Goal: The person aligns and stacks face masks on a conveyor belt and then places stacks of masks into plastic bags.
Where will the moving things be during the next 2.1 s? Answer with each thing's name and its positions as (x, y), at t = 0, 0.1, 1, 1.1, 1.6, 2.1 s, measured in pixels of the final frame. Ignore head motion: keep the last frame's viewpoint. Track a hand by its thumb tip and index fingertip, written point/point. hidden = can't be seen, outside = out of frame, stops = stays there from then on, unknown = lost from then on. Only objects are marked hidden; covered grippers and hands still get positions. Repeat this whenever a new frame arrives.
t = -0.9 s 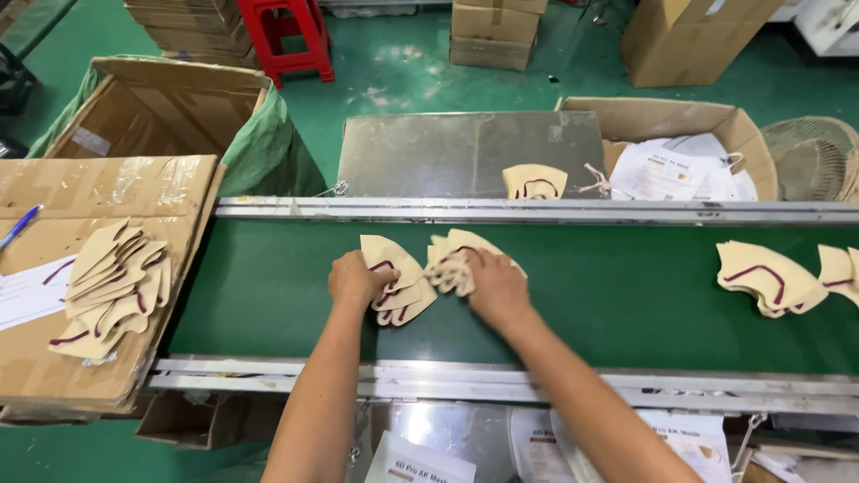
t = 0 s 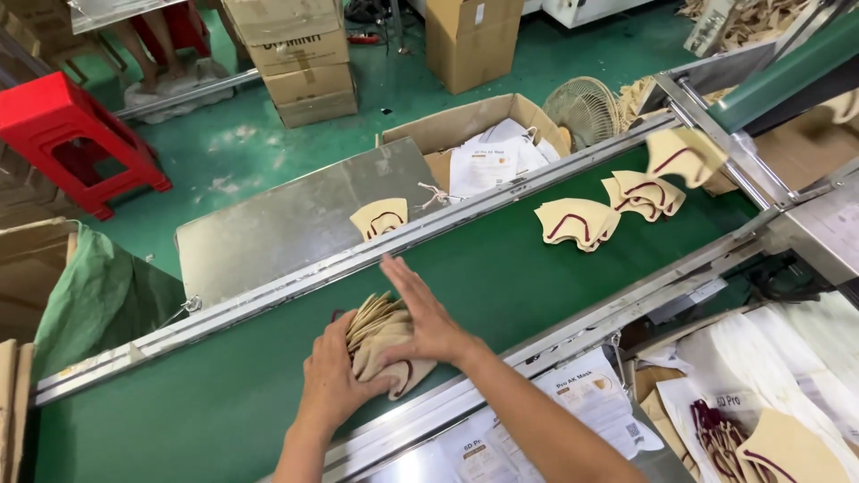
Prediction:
stack of beige face masks: (385, 345) (382, 339) (366, 365) (366, 365) (328, 365) (390, 369)
left hand: (390, 383)/(354, 307) (387, 370)/(356, 309) (373, 373)/(352, 332) (367, 365)/(345, 332) (284, 352)/(294, 344) (379, 344)/(362, 317)
right hand: (378, 363)/(384, 264) (378, 368)/(358, 287) (358, 392)/(342, 322) (370, 379)/(347, 301) (420, 294)/(419, 292) (396, 371)/(373, 339)

